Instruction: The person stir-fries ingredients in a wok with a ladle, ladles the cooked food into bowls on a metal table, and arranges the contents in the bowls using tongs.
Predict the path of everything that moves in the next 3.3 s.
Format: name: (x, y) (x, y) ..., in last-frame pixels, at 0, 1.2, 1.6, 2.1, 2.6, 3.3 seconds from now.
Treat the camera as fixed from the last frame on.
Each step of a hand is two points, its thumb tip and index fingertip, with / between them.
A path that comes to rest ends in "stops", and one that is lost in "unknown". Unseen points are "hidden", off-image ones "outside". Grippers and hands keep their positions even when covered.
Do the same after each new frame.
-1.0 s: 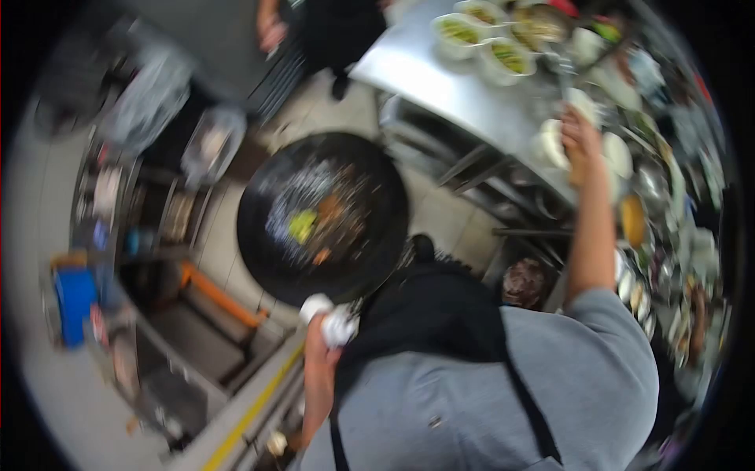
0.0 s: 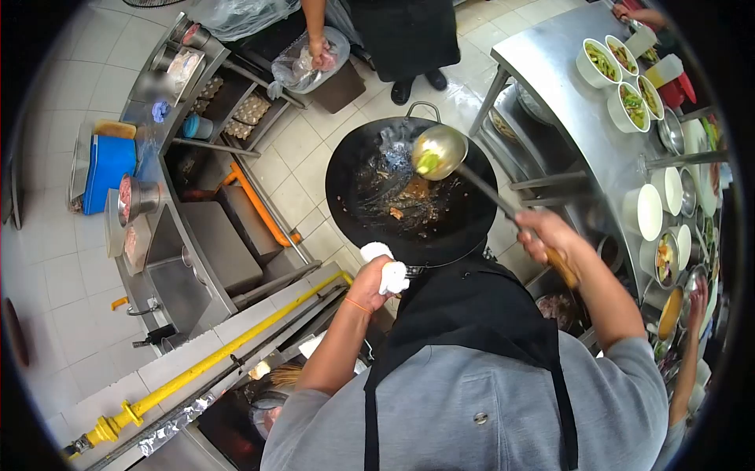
black wok: (410, 192) (420, 172) (443, 172) (443, 192) (427, 194) (404, 206)
metal ladle with wooden handle: (486, 192) (481, 226) (515, 180) (512, 204) (673, 104) (663, 106)
white cloth: (387, 270) (413, 244) (416, 259) (415, 240) (405, 253) (387, 266)
left hand: (392, 260)/(396, 263) (411, 234)/(416, 236) (419, 247)/(425, 251) (415, 224)/(420, 227) (408, 243)/(408, 244) (385, 251)/(391, 254)
right hand: (520, 217)/(513, 222) (518, 241)/(509, 248) (530, 197)/(526, 202) (573, 239)/(543, 245) (672, 151)/(677, 132) (665, 147)/(669, 131)

